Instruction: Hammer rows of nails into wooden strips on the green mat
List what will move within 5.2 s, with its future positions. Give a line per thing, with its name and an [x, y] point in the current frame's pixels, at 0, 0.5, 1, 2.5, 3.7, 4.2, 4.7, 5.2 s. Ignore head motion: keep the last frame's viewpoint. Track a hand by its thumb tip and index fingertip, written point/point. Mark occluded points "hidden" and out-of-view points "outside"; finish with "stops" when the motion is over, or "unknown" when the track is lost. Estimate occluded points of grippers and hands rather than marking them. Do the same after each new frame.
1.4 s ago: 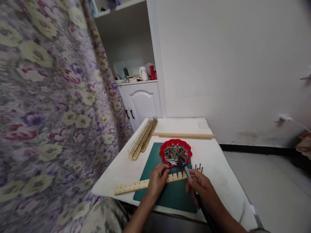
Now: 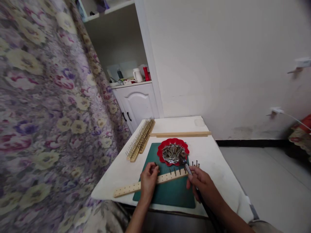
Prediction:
claw hammer with black handle: [195, 184] [196, 187] [192, 191] [184, 195] [193, 183] [194, 185] [194, 186] [193, 187]
metal nail: [157, 168] [170, 174] [171, 175] [171, 178] hidden hidden hidden hidden
metal nail: hidden hidden hidden hidden [165, 153] [155, 167] [161, 178] [161, 176]
left hand: [158, 166]/[158, 167] [170, 176]/[171, 179] [170, 176]/[172, 179] [170, 177]/[172, 182] [164, 157]/[165, 159] [151, 170]/[153, 171] [157, 180]/[162, 180] [162, 177]/[162, 177]
right hand: [188, 174]/[185, 170] [189, 176]/[186, 172] [185, 181]/[182, 177] [178, 187]/[174, 184] [187, 174]/[184, 172] [187, 175]/[184, 172] [187, 176]/[185, 172] [186, 177]/[184, 175]

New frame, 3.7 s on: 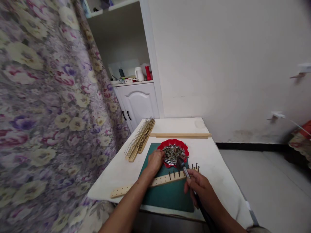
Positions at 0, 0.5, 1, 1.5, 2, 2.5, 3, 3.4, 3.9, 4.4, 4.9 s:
claw hammer with black handle: [192, 186] [194, 188] [194, 189] [193, 190] [191, 190] [187, 191] [178, 194] [176, 194] [177, 192] [177, 193] [205, 180]
metal nail: [164, 154] [154, 168] [160, 180] [160, 178] [163, 175] [165, 176] [165, 177] stops
left hand: [163, 158]/[164, 160] [150, 171]/[151, 172] [156, 182]/[160, 182] [160, 178]/[161, 179] [163, 173]/[163, 175] [164, 175]/[165, 177] [165, 175]/[165, 179] [165, 176]/[165, 180] [165, 176]/[165, 179] [164, 176]/[166, 178] [160, 186]/[161, 179]
right hand: [186, 177]/[183, 174] [187, 178]/[184, 174] [187, 179]/[184, 175] [186, 180]/[184, 177] [185, 180]/[182, 176] [180, 181]/[177, 178] [171, 183]/[168, 179] [169, 184]/[167, 180] [172, 185]/[169, 180] [172, 184]/[169, 180] [199, 166]/[195, 161]

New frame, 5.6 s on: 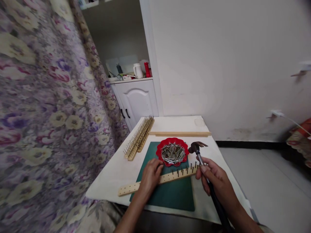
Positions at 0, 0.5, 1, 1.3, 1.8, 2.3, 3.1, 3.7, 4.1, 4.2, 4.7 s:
claw hammer with black handle: [207, 177] [205, 175] [204, 177] [199, 181] [198, 182] [201, 184] [197, 186] [190, 195] stops
metal nail: hidden [170, 152] [166, 155] [181, 179] [185, 179] [165, 175] [173, 174] [173, 176] stops
left hand: [163, 165]/[165, 166] [167, 154]/[168, 154] [165, 157]/[166, 158] [177, 179]/[179, 181] [183, 179]/[181, 177] [165, 173]/[164, 175] [173, 175]/[174, 178] stops
right hand: [202, 165]/[197, 159] [201, 164]/[196, 160] [197, 167]/[194, 159] [190, 169]/[189, 162] [188, 173]/[188, 164] [191, 173]/[190, 164] [188, 176]/[187, 167] [182, 188]/[178, 180] stops

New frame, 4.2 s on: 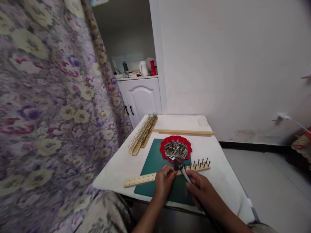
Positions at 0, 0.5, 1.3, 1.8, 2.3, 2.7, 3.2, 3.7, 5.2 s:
claw hammer with black handle: [192, 188] [191, 190] [200, 179] [200, 179] [198, 179] [195, 182] [191, 181] [193, 181] [184, 186]
metal nail: hidden hidden hidden [171, 150] [172, 160] [177, 177] [177, 175] [166, 167] [170, 170]
left hand: [175, 172]/[176, 175] [175, 172]/[176, 176] [170, 151]/[171, 151] [169, 149]/[169, 149] [170, 162]/[171, 163] [177, 179]/[178, 181] [177, 176]/[175, 172] [167, 168]/[167, 168] [170, 170]/[171, 172]
right hand: [185, 183]/[181, 176] [184, 183]/[180, 176] [193, 169]/[189, 165] [193, 168]/[190, 165] [189, 168]/[188, 161] [185, 171]/[185, 164] [182, 173]/[183, 165] [184, 171]/[184, 164] [178, 179]/[175, 174]

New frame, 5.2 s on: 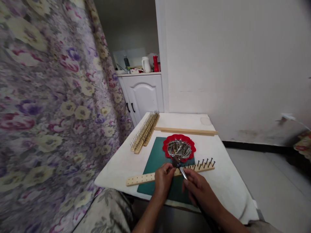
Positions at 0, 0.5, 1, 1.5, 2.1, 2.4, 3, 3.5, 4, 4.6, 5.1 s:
claw hammer with black handle: [190, 186] [191, 186] [199, 183] [191, 188] [205, 178] [204, 178] [205, 178] [205, 179] [205, 180] [201, 181] [201, 181]
metal nail: hidden hidden hidden hidden hidden hidden [176, 146] [178, 146] [191, 175] [180, 169] [176, 169]
left hand: [174, 169]/[175, 171] [174, 169]/[175, 170] [174, 168]/[175, 170] [174, 169]/[175, 173] [174, 147]/[175, 148] [175, 145]/[174, 145] [175, 146]/[175, 147] [176, 149]/[178, 150] [189, 178]/[191, 178] [178, 170]/[177, 170] [175, 171]/[175, 174]
right hand: [184, 179]/[180, 173] [185, 178]/[181, 172] [193, 172]/[189, 165] [184, 179]/[180, 173] [198, 165]/[195, 162] [197, 166]/[193, 161] [198, 166]/[195, 162] [196, 167]/[194, 161] [195, 169]/[195, 161] [192, 172]/[191, 163] [192, 173]/[190, 164]

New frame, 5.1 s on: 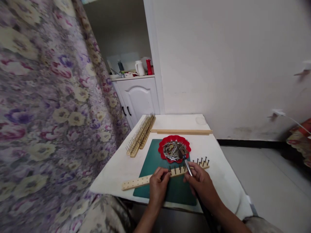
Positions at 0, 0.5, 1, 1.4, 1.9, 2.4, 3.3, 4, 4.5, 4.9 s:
claw hammer with black handle: [194, 181] [191, 184] [186, 190] [185, 189] [192, 182] [195, 178] [197, 177] [196, 179] [195, 179] [192, 182]
metal nail: hidden hidden hidden hidden hidden hidden [166, 148] [177, 169] [181, 173] [167, 168]
left hand: [170, 173]/[170, 176] [170, 173]/[171, 176] [169, 174]/[170, 178] [169, 174]/[170, 178] [168, 174]/[170, 175] [167, 152]/[169, 152] [167, 148]/[168, 148] [177, 169]/[176, 173] [180, 175]/[178, 172] [167, 169]/[166, 168]
right hand: [185, 173]/[184, 165] [183, 175]/[181, 169] [178, 184]/[175, 176] [179, 184]/[175, 178] [185, 173]/[182, 167] [188, 168]/[186, 164] [190, 166]/[187, 163] [186, 168]/[186, 162] [187, 169]/[185, 162] [184, 172]/[182, 165]

